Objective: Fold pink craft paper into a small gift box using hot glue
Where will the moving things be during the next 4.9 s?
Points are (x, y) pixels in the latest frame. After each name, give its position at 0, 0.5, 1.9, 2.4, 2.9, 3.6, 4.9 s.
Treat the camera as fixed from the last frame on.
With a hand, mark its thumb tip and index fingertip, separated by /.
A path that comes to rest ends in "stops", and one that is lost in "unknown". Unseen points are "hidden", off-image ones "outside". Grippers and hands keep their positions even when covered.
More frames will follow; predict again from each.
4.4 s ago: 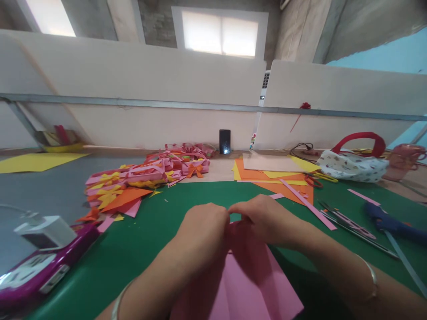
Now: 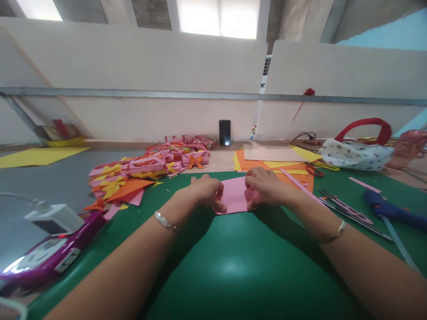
pink craft paper sheet: (234, 195) (236, 195) (237, 184) (240, 181) (238, 183) (241, 177) (234, 167)
left hand: (227, 212)/(219, 202) (226, 214)/(219, 200) (233, 204)/(224, 211) (234, 212)/(230, 204) (226, 211)/(228, 204) (205, 185)/(211, 168) (228, 182)/(227, 186)
right hand: (248, 208)/(249, 192) (249, 213)/(250, 189) (248, 203)/(249, 206) (243, 201)/(244, 205) (244, 193)/(242, 194) (256, 190)/(253, 192) (233, 190)/(241, 193)

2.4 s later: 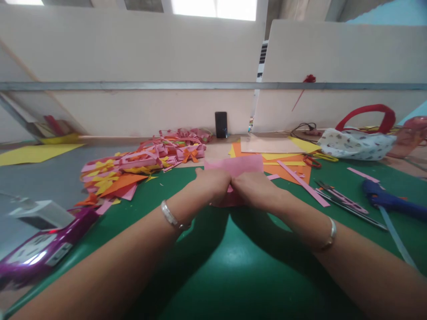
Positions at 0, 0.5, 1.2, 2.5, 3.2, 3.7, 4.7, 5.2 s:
pink craft paper sheet: (234, 173) (232, 175) (234, 169) (224, 158) (220, 158) (225, 156) (221, 154) (227, 153)
left hand: (227, 204)/(224, 197) (219, 203)/(222, 196) (195, 178)/(203, 161) (219, 175)/(218, 179) (217, 178)/(214, 179) (220, 177)/(219, 179) (220, 174)/(221, 180) (227, 178)/(227, 181)
right hand: (236, 194)/(237, 197) (237, 185)/(236, 187) (249, 182)/(246, 185) (223, 182)/(232, 185) (229, 179)/(222, 164) (226, 179)/(224, 176) (230, 172)/(227, 175) (233, 173)/(229, 176)

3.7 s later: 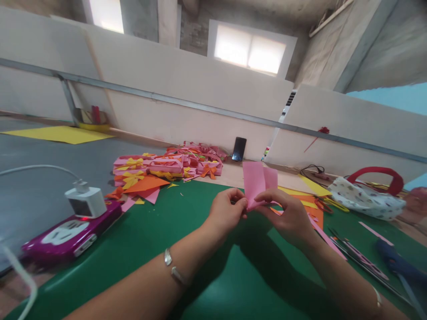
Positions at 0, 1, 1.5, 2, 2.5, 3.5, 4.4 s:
pink craft paper sheet: (258, 185) (255, 182) (260, 182) (259, 184) (260, 187) (268, 190) (273, 191)
left hand: (248, 202)/(248, 204) (249, 200)/(251, 206) (257, 205)/(254, 208) (253, 202)/(250, 199) (249, 210)/(250, 208) (257, 206)/(256, 204) (259, 215)/(267, 207)

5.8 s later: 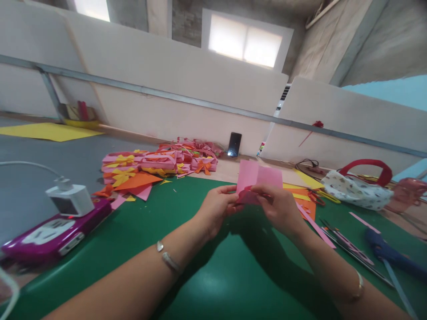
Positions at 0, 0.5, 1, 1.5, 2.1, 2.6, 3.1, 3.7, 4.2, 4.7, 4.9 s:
pink craft paper sheet: (257, 181) (253, 182) (245, 184) (241, 184) (240, 199) (237, 205) (238, 206) (241, 210) (244, 202) (245, 197) (243, 191)
left hand: (245, 199)/(245, 189) (245, 206)/(245, 197) (245, 203)/(240, 199) (250, 206)/(248, 197) (242, 210)/(243, 174) (232, 227)/(228, 226) (232, 241)/(224, 229) (233, 229)/(235, 223) (227, 212)/(231, 215) (238, 203)/(243, 194) (238, 190)/(227, 173)
right hand: (260, 197)/(249, 193) (247, 200)/(249, 205) (254, 199)/(253, 203) (255, 195)/(252, 185) (249, 205)/(244, 197) (245, 210)/(244, 210) (244, 217)/(241, 221) (240, 221)/(238, 209) (250, 213)/(244, 212) (247, 213)/(243, 216) (247, 209)/(244, 211)

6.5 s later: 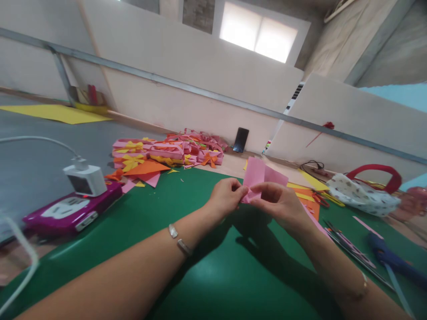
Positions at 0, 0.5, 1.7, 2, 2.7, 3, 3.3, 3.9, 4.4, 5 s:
pink craft paper sheet: (260, 180) (255, 179) (258, 179) (260, 179) (267, 176) (264, 174) (267, 171) (280, 168) (257, 184) (251, 186)
left hand: (248, 189)/(244, 196) (246, 190)/(245, 196) (249, 196)/(250, 200) (254, 200)/(253, 201) (251, 193)/(254, 194) (249, 188)/(251, 188) (248, 188)/(250, 187) (250, 186)/(258, 182) (266, 192)/(268, 172) (257, 182)/(268, 177)
right hand: (251, 202)/(250, 192) (255, 200)/(252, 187) (256, 196)/(255, 196) (258, 195)/(260, 196) (257, 193)/(255, 191) (258, 192)/(255, 183) (263, 187)/(255, 189) (266, 186)/(259, 188) (268, 185)/(267, 183) (263, 188)/(263, 185)

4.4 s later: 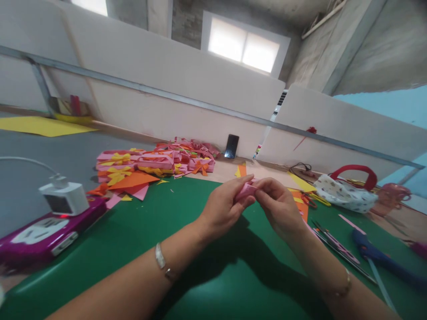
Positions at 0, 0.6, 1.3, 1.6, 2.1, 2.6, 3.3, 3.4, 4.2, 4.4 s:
pink craft paper sheet: (246, 191) (240, 194) (229, 228) (233, 218) (243, 174) (249, 184) (251, 197) (247, 200) (246, 209) (245, 212)
left hand: (254, 199)/(255, 179) (245, 190)/(254, 184) (248, 194)/(243, 200) (245, 185)/(239, 190) (251, 194)/(246, 202) (243, 199)/(248, 194) (246, 200)/(255, 183) (243, 194)/(248, 174) (252, 203)/(243, 189) (255, 205)/(246, 187)
right hand: (255, 191)/(254, 190) (251, 194)/(251, 192) (251, 197)/(246, 193) (248, 204)/(244, 182) (257, 189)/(254, 170) (251, 200)/(247, 184) (254, 207)/(248, 177) (256, 211)/(247, 179) (259, 219)/(244, 185) (258, 225)/(243, 185)

